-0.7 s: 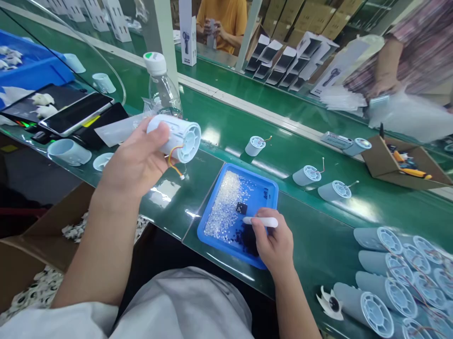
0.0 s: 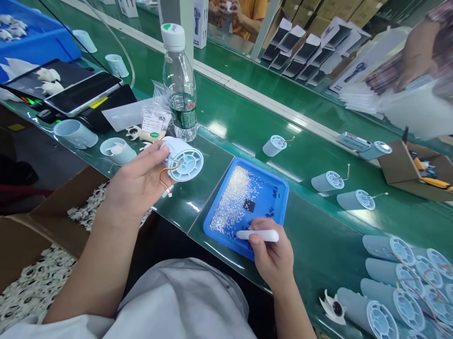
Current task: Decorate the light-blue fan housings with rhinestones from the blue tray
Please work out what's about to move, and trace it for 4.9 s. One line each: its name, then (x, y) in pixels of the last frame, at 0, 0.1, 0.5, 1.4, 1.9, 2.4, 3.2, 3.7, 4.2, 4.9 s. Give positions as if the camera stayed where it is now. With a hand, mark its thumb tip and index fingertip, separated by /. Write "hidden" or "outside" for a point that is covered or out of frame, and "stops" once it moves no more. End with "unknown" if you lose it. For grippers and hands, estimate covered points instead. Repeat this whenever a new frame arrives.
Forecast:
white rhinestone picker pen: (258, 235) (256, 235) (275, 230) (300, 219) (290, 244) (299, 250) (232, 231) (259, 205) (294, 198) (282, 197)
light-blue fan housing with wire: (181, 160) (181, 161) (179, 164) (210, 188) (223, 197) (227, 199) (234, 194) (256, 146) (269, 126) (283, 132)
left hand: (170, 148)/(176, 143) (171, 148)/(177, 146) (169, 152)/(175, 149) (206, 174)/(205, 181) (219, 185)/(213, 195) (222, 186)/(215, 197) (226, 160)/(210, 194) (264, 143)/(247, 134) (267, 137)/(274, 119) (122, 148)/(113, 143)
right hand: (251, 233)/(252, 233) (249, 233)/(250, 233) (269, 226)/(272, 225) (308, 218)/(303, 214) (284, 248)/(297, 238) (293, 252)/(309, 244) (229, 241)/(218, 231) (264, 210)/(245, 204) (293, 193)/(287, 194) (275, 195)/(274, 200)

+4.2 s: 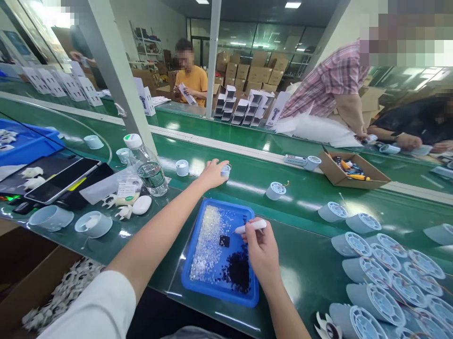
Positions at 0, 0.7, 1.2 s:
white rhinestone picker pen: (251, 227) (244, 228) (243, 245)
left hand: (225, 178)/(228, 164) (102, 222)/(94, 220) (106, 222)/(92, 223)
right hand: (247, 223)/(247, 225) (238, 229)/(240, 233) (239, 242)/(239, 244)

